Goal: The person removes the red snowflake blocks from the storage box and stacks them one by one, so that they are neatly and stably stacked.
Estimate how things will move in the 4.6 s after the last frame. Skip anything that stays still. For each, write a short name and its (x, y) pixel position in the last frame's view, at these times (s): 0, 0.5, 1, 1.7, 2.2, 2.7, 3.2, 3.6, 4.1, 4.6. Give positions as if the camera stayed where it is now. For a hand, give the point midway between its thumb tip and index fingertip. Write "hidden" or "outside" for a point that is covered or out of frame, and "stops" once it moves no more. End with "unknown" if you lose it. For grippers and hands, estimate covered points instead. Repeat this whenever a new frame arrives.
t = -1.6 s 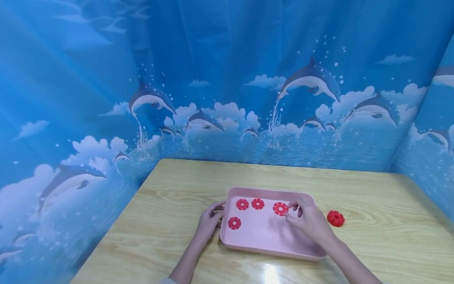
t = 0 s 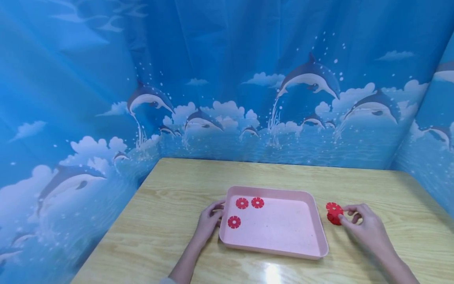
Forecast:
right hand: (342, 214) (345, 218) (344, 218) (344, 218) (344, 218) (344, 219) (344, 219) (344, 219) (345, 217) (318, 206)

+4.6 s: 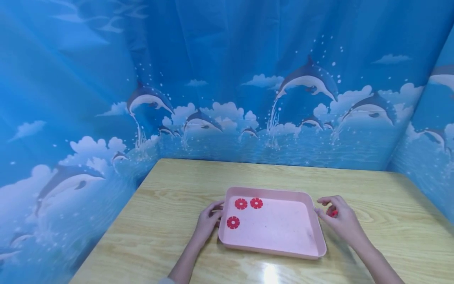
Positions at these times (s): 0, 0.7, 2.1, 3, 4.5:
red snowflake block: (256, 203) (256, 203) (256, 204) (279, 207) (329, 205)
right hand: (317, 206) (264, 206) (259, 206) (283, 210) (334, 210)

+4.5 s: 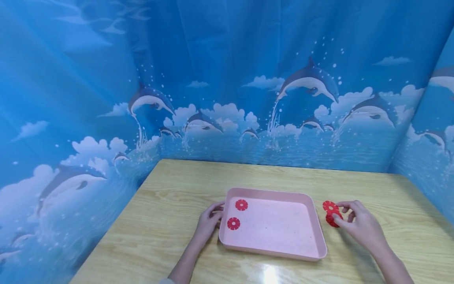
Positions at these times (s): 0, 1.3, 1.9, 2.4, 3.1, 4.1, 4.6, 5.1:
red snowflake block: (330, 207) (335, 213) stops
right hand: (335, 212) (340, 217) (340, 217) (340, 217) (340, 217) (340, 216) (340, 214) (305, 212)

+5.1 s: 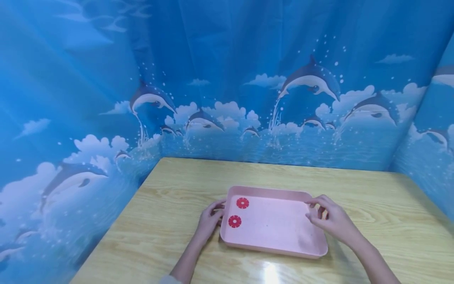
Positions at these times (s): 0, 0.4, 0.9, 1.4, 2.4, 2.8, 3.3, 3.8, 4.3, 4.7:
red snowflake block: (235, 221) (235, 221) (235, 221) (234, 221) (237, 220) (240, 218) (258, 213) (282, 208) (307, 204) (325, 203)
right hand: (306, 211) (264, 213) (240, 221) (236, 224) (239, 222) (243, 219) (261, 216) (286, 211) (312, 208) (329, 206)

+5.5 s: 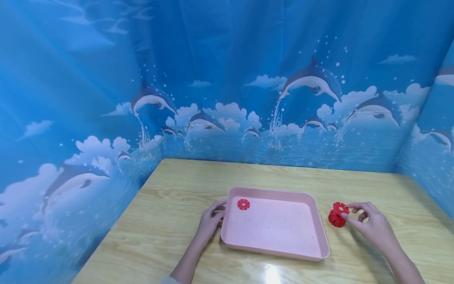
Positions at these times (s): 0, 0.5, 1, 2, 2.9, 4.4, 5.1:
right hand: (344, 211) (344, 215) (344, 216) (344, 215) (344, 215) (343, 215) (329, 205)

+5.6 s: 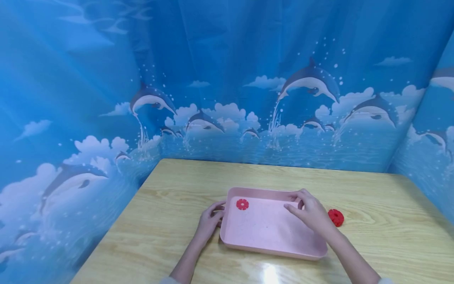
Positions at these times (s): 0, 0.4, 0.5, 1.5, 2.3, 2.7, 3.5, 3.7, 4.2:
red snowflake block: (243, 204) (243, 204) (243, 204) (242, 204) (244, 205) (255, 206) (283, 206) (292, 205) (315, 205)
right hand: (285, 202) (257, 203) (250, 205) (244, 206) (247, 208) (258, 208) (287, 209) (296, 209) (320, 208)

